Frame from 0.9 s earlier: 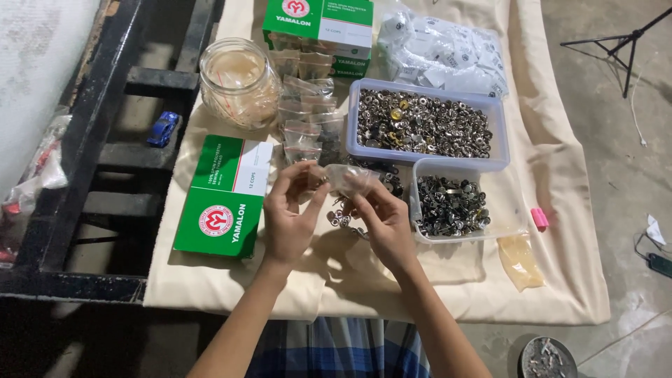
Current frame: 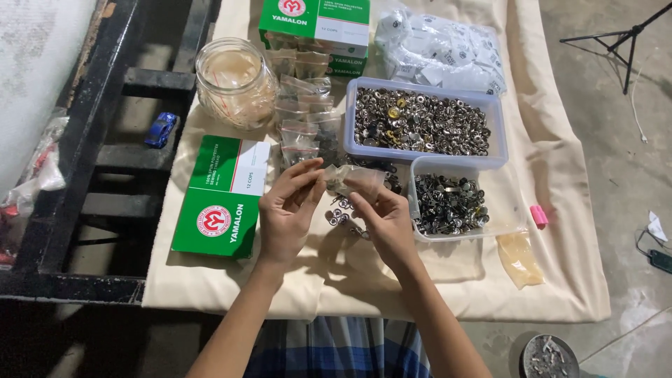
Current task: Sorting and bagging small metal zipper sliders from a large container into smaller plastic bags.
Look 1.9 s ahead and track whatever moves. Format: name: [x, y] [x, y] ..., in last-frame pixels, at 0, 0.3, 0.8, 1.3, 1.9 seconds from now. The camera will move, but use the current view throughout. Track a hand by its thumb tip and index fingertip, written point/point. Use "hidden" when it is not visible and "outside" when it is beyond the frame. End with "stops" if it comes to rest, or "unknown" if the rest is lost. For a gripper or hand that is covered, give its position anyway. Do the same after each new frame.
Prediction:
left hand: [326, 185]/[324, 171] [338, 194]/[333, 184] [328, 185]/[322, 183] [326, 187]/[321, 180] [326, 183]/[320, 172]
right hand: [346, 196]/[344, 179] [344, 194]/[346, 182] [372, 194]/[352, 194] [346, 201]/[339, 199] [346, 198]/[341, 195]

